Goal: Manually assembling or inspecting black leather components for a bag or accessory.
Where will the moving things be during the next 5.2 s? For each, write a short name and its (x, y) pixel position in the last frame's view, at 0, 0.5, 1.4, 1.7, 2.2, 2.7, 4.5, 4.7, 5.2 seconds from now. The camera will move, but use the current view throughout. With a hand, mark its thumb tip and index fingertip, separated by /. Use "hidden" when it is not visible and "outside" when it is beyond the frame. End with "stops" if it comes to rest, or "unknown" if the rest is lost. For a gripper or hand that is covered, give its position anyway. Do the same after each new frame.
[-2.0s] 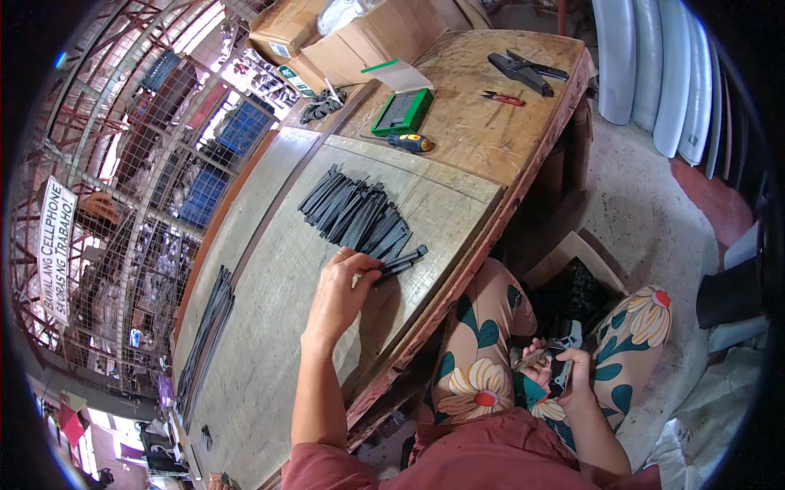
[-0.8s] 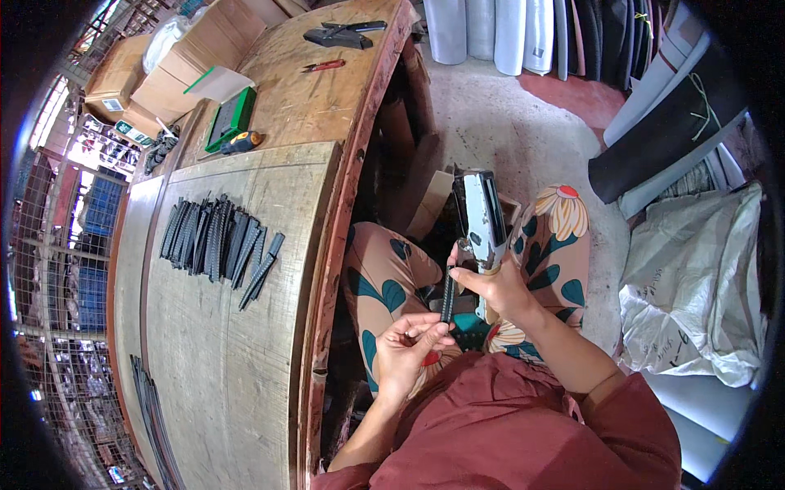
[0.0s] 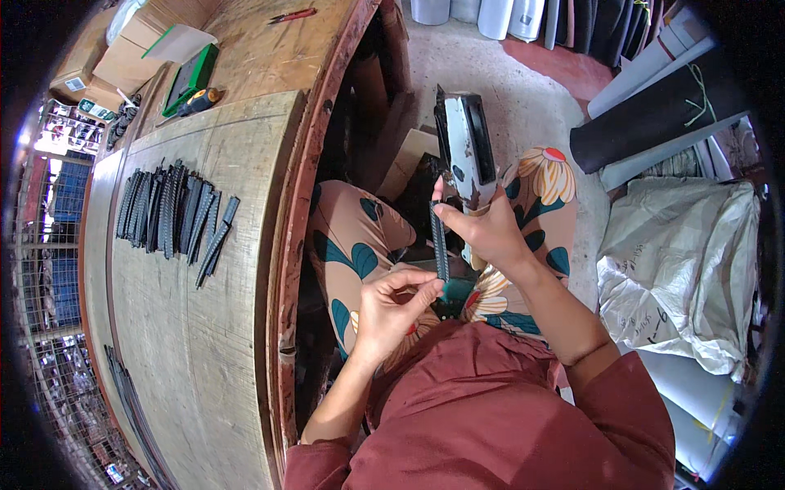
metal plier stapler: (466, 149) (458, 182) (466, 206) (461, 204) (462, 205) (459, 250) (462, 268) (462, 276) (458, 268)
black stitched leather strip: (439, 243) (437, 247) (429, 235) (428, 232) (429, 231) (403, 240) (411, 253) (418, 252) (415, 231)
left hand: (437, 288)/(438, 279) (428, 263)/(426, 256) (416, 239)/(420, 235) (420, 240)/(420, 234) (423, 242)/(421, 235) (397, 250)/(395, 245) (398, 270)/(398, 264) (335, 247)/(371, 242) (434, 273)/(482, 267)
right hand: (437, 208)/(438, 188) (442, 235)/(440, 214) (444, 249)/(445, 222) (440, 246)/(445, 222) (438, 249)/(445, 224) (468, 276)/(461, 234) (503, 276)/(488, 243) (484, 298)/(484, 264) (440, 325)/(433, 301)

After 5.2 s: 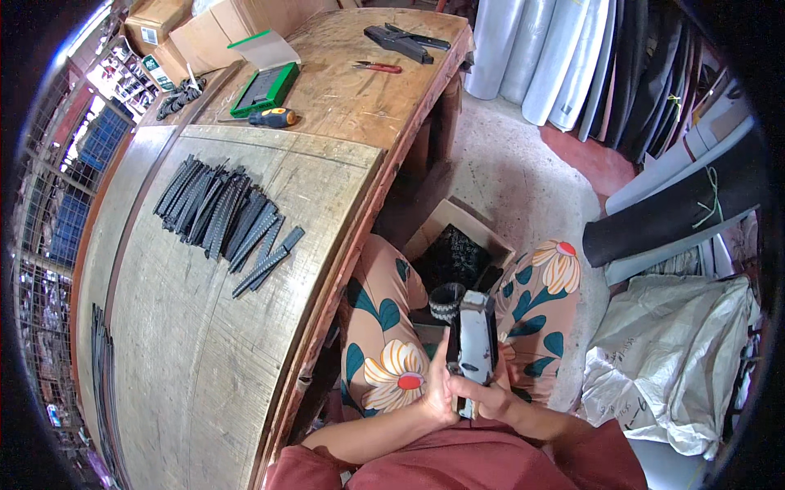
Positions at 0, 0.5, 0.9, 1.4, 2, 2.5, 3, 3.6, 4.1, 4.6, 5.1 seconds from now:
metal plier stapler: (475, 338) (470, 305) (482, 311) (496, 308) (494, 301) (504, 290) (522, 251) (491, 264) (513, 309) (493, 283) (489, 283)
black stitched leather strip: (446, 300) (443, 267) (449, 261) hidden hidden hidden hidden hidden hidden hidden hidden
black stitched leather strip: (260, 272) (260, 272) (260, 272) (260, 272) (266, 268) (271, 249) (463, 319) (477, 335) (454, 303) stops
left hand: (452, 339)/(493, 341) (432, 273)/(436, 252) (443, 264)/(448, 244) (447, 249)/(440, 216) (241, 297)/(237, 280) (282, 291)/(276, 288) (444, 349)/(447, 341) (466, 347)/(465, 337) (442, 296)/(442, 291) (442, 305)/(446, 301) (447, 313)/(446, 306)
right hand: (450, 384)/(448, 362) (454, 352)/(450, 339) (469, 356)/(458, 332) (481, 352)/(472, 329) (478, 341)/(465, 320) (472, 324)/(467, 311) (480, 290)/(482, 275) (465, 312)/(466, 292) (466, 327)/(474, 305) (463, 319)/(471, 292) (461, 319)/(467, 288)

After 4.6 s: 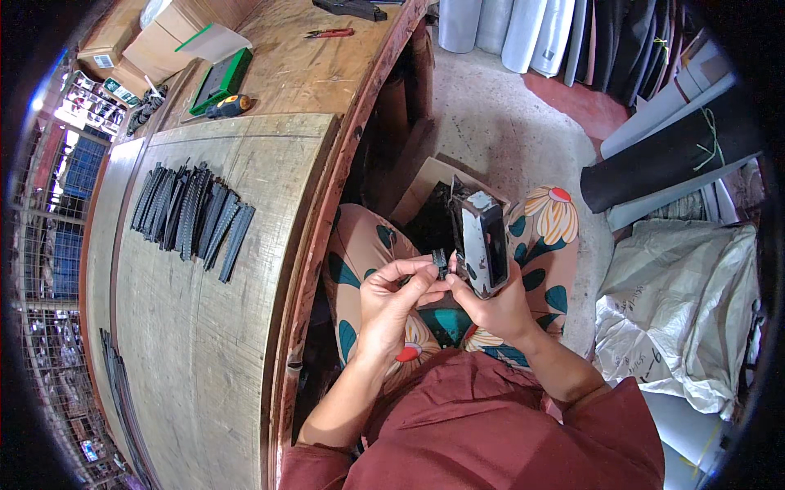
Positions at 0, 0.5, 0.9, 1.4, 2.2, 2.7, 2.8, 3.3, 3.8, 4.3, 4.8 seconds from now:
metal plier stapler: (480, 240) (475, 240) (466, 290) (467, 308) (469, 309) (470, 308) (467, 317) (456, 281) (466, 281) (494, 269) (490, 261)
black stitched leather strip: (439, 262) (439, 263) (417, 266) (421, 281) (427, 281) (428, 281) (428, 284) (414, 240) (416, 226) hidden hidden
left hand: (426, 269)/(431, 265) (433, 277)/(432, 270) (410, 277)/(408, 270) (412, 294)/(410, 286) (421, 300)/(417, 291) (388, 268)/(419, 262) (423, 280)/(461, 281) (387, 271)/(424, 247) (403, 229)/(416, 204) (418, 209)/(405, 173) (233, 278)/(221, 262)
right hand: (451, 282)/(457, 252) (449, 283)/(452, 248) (480, 316)/(483, 270) (500, 325)/(493, 283) (510, 318)/(496, 280) (461, 347)/(466, 318) (450, 366)/(450, 318) (439, 332)/(437, 318) (461, 326)/(451, 305) (478, 312)/(471, 293) (482, 304)/(469, 285)

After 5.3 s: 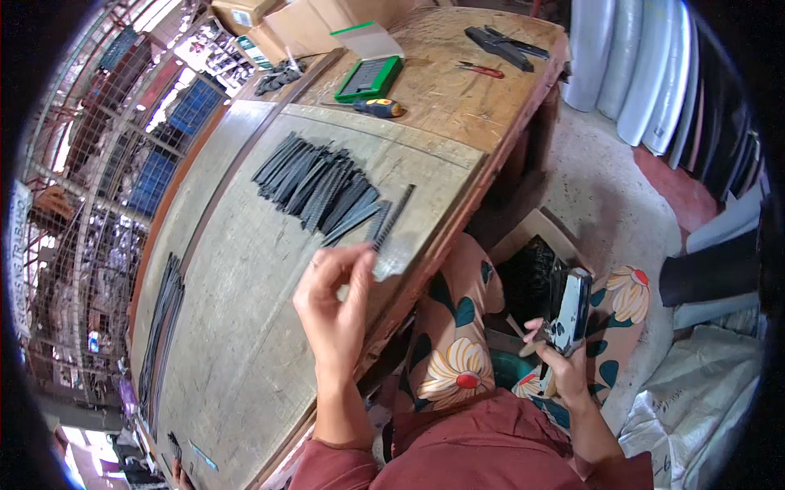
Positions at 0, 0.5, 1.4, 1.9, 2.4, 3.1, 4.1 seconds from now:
metal plier stapler: (569, 312) (594, 277) (580, 327) (574, 343) (560, 309) (551, 305) (549, 304)
black stitched leather strip: (392, 218) (530, 325) (511, 321) (525, 320) (520, 317) stops
left hand: (374, 264)/(374, 257) (505, 358)/(509, 348) (502, 309)/(501, 304) (514, 308)/(515, 304) (511, 317)/(510, 313) (510, 325)/(512, 319) (506, 327)/(508, 321)
right hand: (539, 345)/(535, 328) (545, 309)/(552, 292) (535, 342)/(545, 323) (530, 347)/(542, 326) (527, 336)/(539, 312) (522, 336)/(534, 311) (518, 335)/(529, 313)

